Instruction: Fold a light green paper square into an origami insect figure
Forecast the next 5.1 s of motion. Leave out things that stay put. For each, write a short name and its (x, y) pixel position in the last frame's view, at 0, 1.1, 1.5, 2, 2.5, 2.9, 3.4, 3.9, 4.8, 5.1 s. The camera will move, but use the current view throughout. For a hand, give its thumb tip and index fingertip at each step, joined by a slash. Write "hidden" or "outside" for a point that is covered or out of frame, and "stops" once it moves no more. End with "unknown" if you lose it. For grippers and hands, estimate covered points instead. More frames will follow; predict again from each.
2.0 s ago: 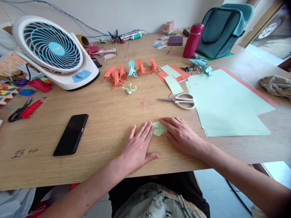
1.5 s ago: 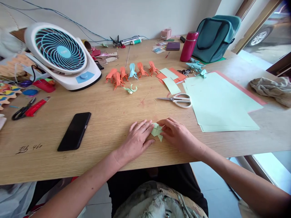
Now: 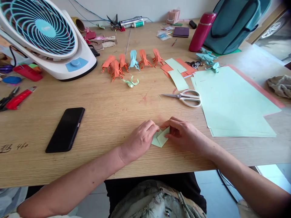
left hand: (151, 133)/(160, 133) (159, 140)/(161, 141) (156, 146)/(163, 140) (157, 147)/(165, 139) (157, 150)/(166, 141) (157, 148)/(164, 143) (162, 139)/(162, 143) (160, 138)/(160, 142) stops
right hand: (169, 134)/(163, 131) (172, 142)/(168, 143) (173, 149)/(168, 144) (172, 149)/(167, 142) (175, 149)/(169, 143) (176, 146)/(170, 146) (175, 141)/(173, 145) (173, 138)/(174, 143) (172, 136)/(174, 140) (172, 136)/(175, 140)

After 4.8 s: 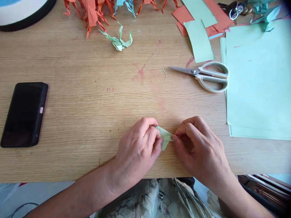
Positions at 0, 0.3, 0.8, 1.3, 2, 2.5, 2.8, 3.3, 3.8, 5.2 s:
light green folded origami paper: (164, 137) (164, 137) (161, 139) (161, 136) (161, 135) (161, 133) (161, 133) (164, 137) (163, 139) (158, 119)
left hand: (157, 136)/(158, 139) (157, 136)/(157, 139) (151, 137)/(160, 137) (152, 154)/(163, 143) (155, 151)/(169, 140) (155, 152)/(168, 139) (159, 155)/(167, 139) (158, 160)/(166, 139) (158, 163)/(165, 138) (185, 119)/(165, 106)
right hand: (176, 135)/(178, 139) (176, 134)/(178, 140) (176, 135)/(178, 138) (177, 135)/(179, 139) (183, 149)/(172, 141) (178, 151)/(170, 138) (176, 156)/(169, 140) (177, 156)/(175, 136) (175, 159)/(174, 141) (179, 118)/(170, 105)

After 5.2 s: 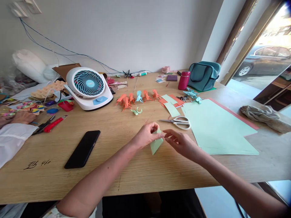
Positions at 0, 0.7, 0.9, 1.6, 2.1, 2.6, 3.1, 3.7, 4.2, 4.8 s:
light green folded origami paper: (156, 142) (154, 135) (156, 132) (157, 132) (155, 129) (152, 133) (154, 128) (157, 133) stops
left hand: (167, 138)/(158, 135) (155, 124)/(151, 125) (156, 126)/(152, 127) (156, 127)/(152, 128) (150, 124)/(147, 126) (148, 126)/(146, 129) (149, 128)/(150, 124) (154, 130)/(155, 124) (153, 129)/(151, 126) (153, 129)/(151, 128)
right hand: (166, 140)/(162, 135) (152, 131)/(156, 131) (155, 129)/(158, 129) (155, 130)/(157, 129) (156, 134)/(154, 127) (156, 136)/(153, 128) (155, 130)/(155, 131) (154, 130)/(156, 136) (154, 131)/(152, 137) (153, 130)/(156, 137)

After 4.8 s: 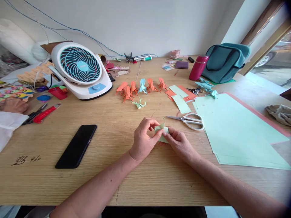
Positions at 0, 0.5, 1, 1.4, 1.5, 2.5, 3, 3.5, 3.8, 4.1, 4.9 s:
left hand: (161, 129)/(158, 128) (165, 132)/(159, 134) (161, 127)/(160, 129) (162, 131)/(161, 132) (162, 131)/(161, 133) (160, 129)/(156, 132) (159, 131)/(157, 133) (163, 132)/(162, 123) stops

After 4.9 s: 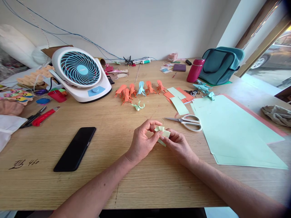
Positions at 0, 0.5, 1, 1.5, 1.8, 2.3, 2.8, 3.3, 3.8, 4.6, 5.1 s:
left hand: (161, 131)/(161, 127) (159, 129)/(160, 121) (164, 134)/(159, 137) (164, 132)/(160, 135) (164, 132)/(159, 136) (158, 125)/(161, 132) (160, 128)/(154, 136) (160, 125)/(157, 134) (163, 130)/(157, 133) (162, 129)/(155, 134) (161, 129)/(154, 134)
right hand: (160, 137)/(164, 141) (160, 136)/(165, 142) (159, 137)/(165, 143) (158, 138)/(163, 144) (158, 139)/(163, 144) (159, 137)/(163, 142) (161, 134)/(163, 140) (161, 134)/(159, 137) (160, 136)/(160, 140) (162, 134)/(164, 139) (162, 135)/(166, 138)

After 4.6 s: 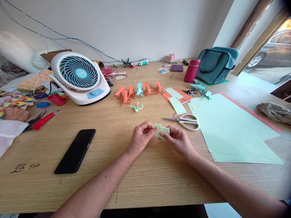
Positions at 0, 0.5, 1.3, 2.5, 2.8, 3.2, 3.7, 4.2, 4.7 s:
light green folded origami paper: (161, 131) (161, 130) (165, 133) (167, 135) stops
left hand: (160, 128)/(154, 134) (159, 128)/(153, 134) (159, 130)/(158, 130) (160, 132)/(160, 135) (160, 133)/(163, 134) (161, 134)/(163, 135) (162, 136)/(163, 135) (161, 137)/(161, 138) (158, 135)/(158, 137)
right hand: (160, 134)/(163, 138) (159, 134)/(165, 137) (161, 134)/(162, 136) (165, 135)/(163, 136) stops

